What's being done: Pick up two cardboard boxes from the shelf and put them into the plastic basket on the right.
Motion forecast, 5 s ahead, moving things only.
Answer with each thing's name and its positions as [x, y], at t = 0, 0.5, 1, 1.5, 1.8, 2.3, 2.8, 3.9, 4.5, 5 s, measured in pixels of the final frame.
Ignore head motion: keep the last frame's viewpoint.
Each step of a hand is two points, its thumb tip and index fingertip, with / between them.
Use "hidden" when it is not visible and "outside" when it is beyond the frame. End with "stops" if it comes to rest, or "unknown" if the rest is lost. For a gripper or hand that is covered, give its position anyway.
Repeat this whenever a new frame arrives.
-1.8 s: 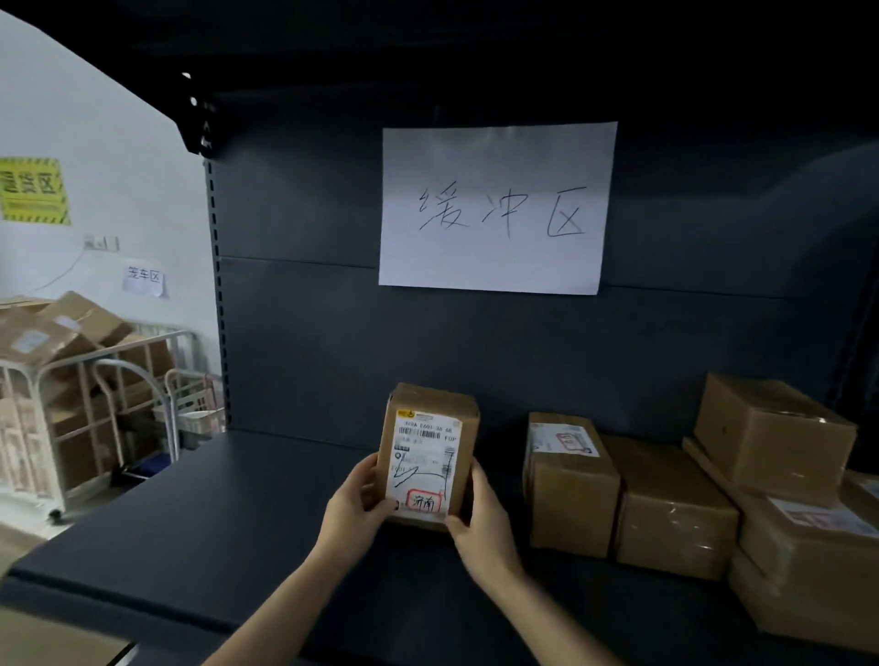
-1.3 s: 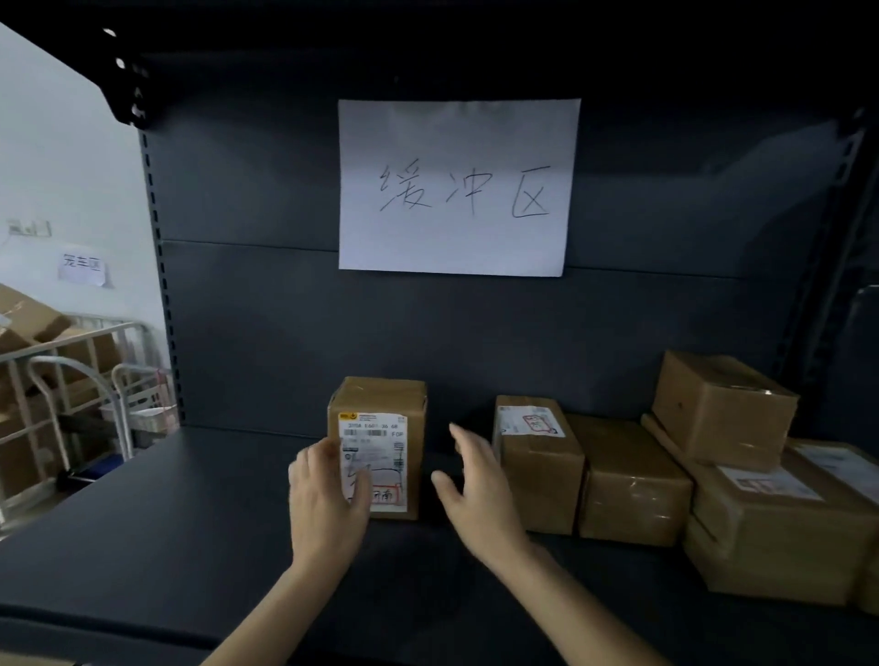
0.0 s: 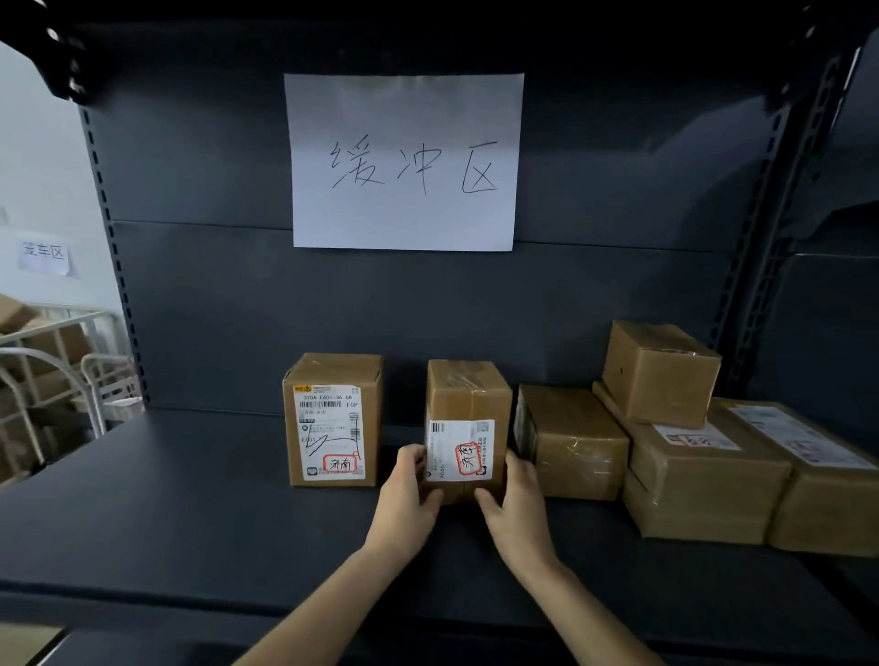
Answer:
cardboard box with large scribbled label: [334, 419] [334, 419] [334, 419] [339, 419] [335, 421] [320, 436] [158, 572] hidden hidden hidden
taped cardboard box with sideways label: [467, 428] [467, 434] [447, 425] [422, 416] [421, 417] [428, 428] [332, 504] hidden hidden outside
left hand: [437, 490]/[430, 447] [425, 496]/[417, 442] [310, 484]/[283, 462] [321, 474]/[302, 418] [326, 473]/[301, 425] [319, 507]/[276, 442] [176, 665]/[87, 581] unknown
right hand: [477, 489]/[497, 442] [482, 492]/[509, 443] [447, 481]/[465, 430] [421, 470]/[442, 416] [420, 460]/[441, 415] [429, 473]/[444, 422] [341, 560]/[350, 490] unknown

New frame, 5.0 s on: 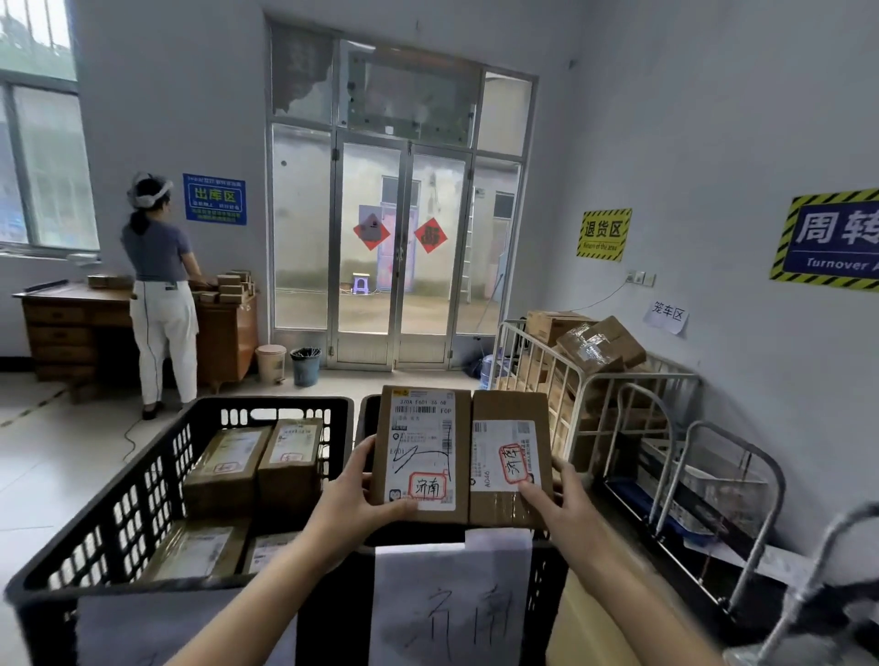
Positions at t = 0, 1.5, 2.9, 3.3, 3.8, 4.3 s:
cardboard box with large scribbled label: [422, 456] [419, 526] [405, 557] stops
taped cardboard box with sideways label: [510, 459] [470, 525] [457, 543] stops
left hand: [419, 503]/[385, 430] [415, 548]/[393, 515] [401, 565]/[382, 545] [402, 561]/[385, 534] [406, 572]/[402, 520] [405, 573]/[405, 525]
right hand: [518, 474]/[533, 449] [474, 537]/[483, 515] [460, 553]/[469, 525] [460, 553]/[467, 527] [449, 559]/[441, 517] [448, 561]/[442, 523]

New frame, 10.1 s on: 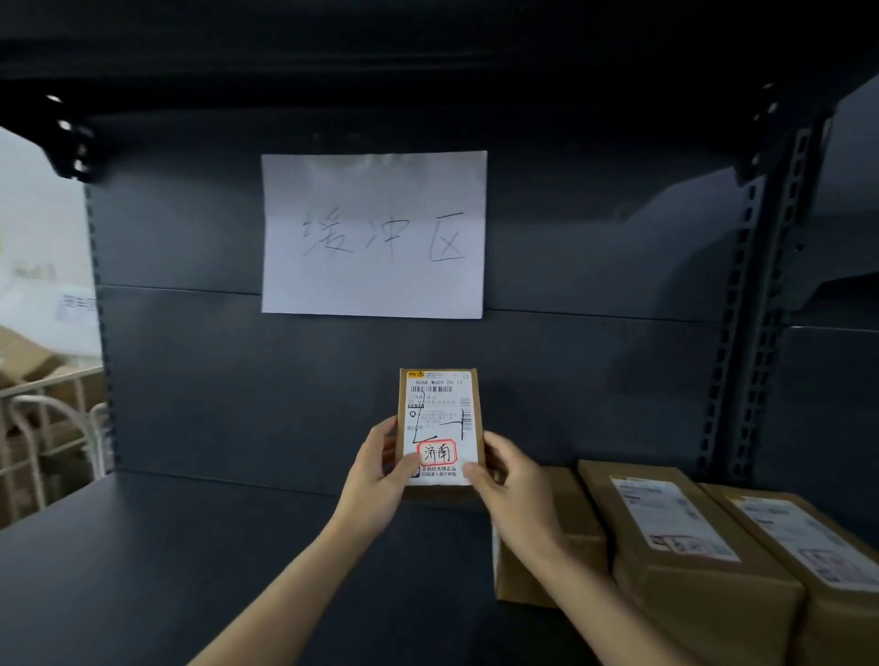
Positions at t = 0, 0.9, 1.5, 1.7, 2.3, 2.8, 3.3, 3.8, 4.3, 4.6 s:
small cardboard box with white label: [439, 431] [311, 516] [311, 519] [311, 519] [311, 519] [311, 519] [315, 518] [306, 516] stops
oblong glossy taped cardboard box: [556, 536] [556, 536] [556, 536] [522, 529] [465, 513] [451, 525] [403, 516] [387, 512] [389, 510] [394, 508]
left hand: [415, 453]/[405, 417] [296, 483]/[277, 450] [456, 536]/[447, 502] [440, 539]/[429, 510] [427, 503]/[440, 488] [409, 507]/[432, 507] [310, 511]/[302, 473] [269, 555]/[250, 495] [295, 554]/[284, 497] [290, 561]/[275, 501]
right hand: [465, 463]/[466, 429] [374, 485]/[394, 454] [484, 518]/[528, 484] [479, 515]/[516, 483] [491, 529]/[480, 507] [484, 494]/[474, 495] [434, 481]/[421, 486] [416, 478]/[407, 479] [387, 546]/[403, 493] [393, 556]/[412, 493]

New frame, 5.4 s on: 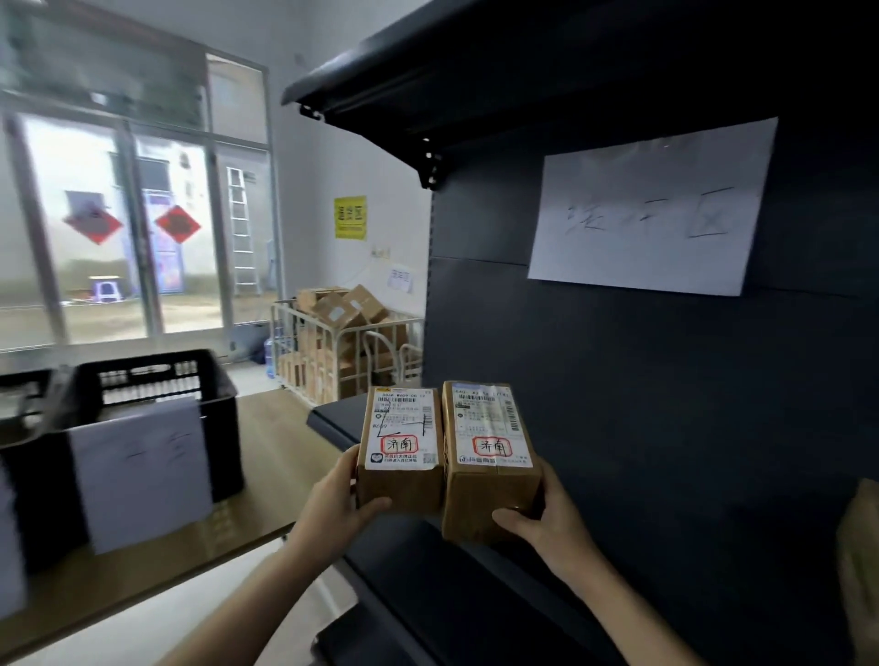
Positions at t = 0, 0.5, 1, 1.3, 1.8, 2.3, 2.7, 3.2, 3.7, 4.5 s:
small cardboard box with white label: [400, 448] [152, 478] outside outside outside outside [41, 361] [87, 353] [116, 375] [121, 395]
oblong glossy taped cardboard box: [489, 457] [271, 465] outside outside outside [64, 368] [107, 354] [142, 349] [164, 369] [168, 391]
left hand: [393, 500]/[377, 440] [140, 544]/[121, 479] outside outside outside outside [22, 368]/[15, 364] [73, 359]/[70, 353] [106, 379]/[102, 379] [114, 400]/[110, 399]
right hand: [491, 516]/[509, 461] [269, 526]/[285, 457] outside/[8, 466] outside outside [81, 368]/[76, 363] [111, 350]/[118, 344] [146, 342]/[151, 337] [170, 361]/[165, 358] [174, 386]/[172, 380]

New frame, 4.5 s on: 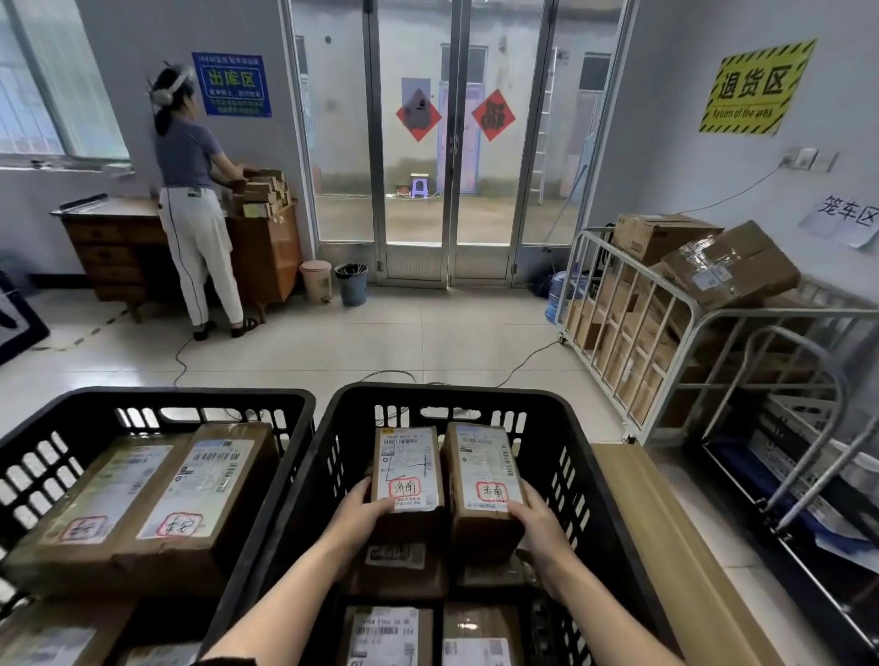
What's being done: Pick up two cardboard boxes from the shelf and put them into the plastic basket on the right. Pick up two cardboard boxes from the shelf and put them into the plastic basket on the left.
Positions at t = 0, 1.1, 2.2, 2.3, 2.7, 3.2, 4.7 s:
left hand: [393, 504]/[389, 481] [410, 501]/[415, 439] [431, 518]/[420, 446] [432, 520]/[421, 447] [419, 559]/[409, 475] outside/[432, 597] unknown
right hand: [501, 500]/[498, 474] [475, 512]/[472, 452] [479, 521]/[477, 452] [476, 523]/[479, 454] [484, 557]/[494, 483] outside/[570, 615] unknown

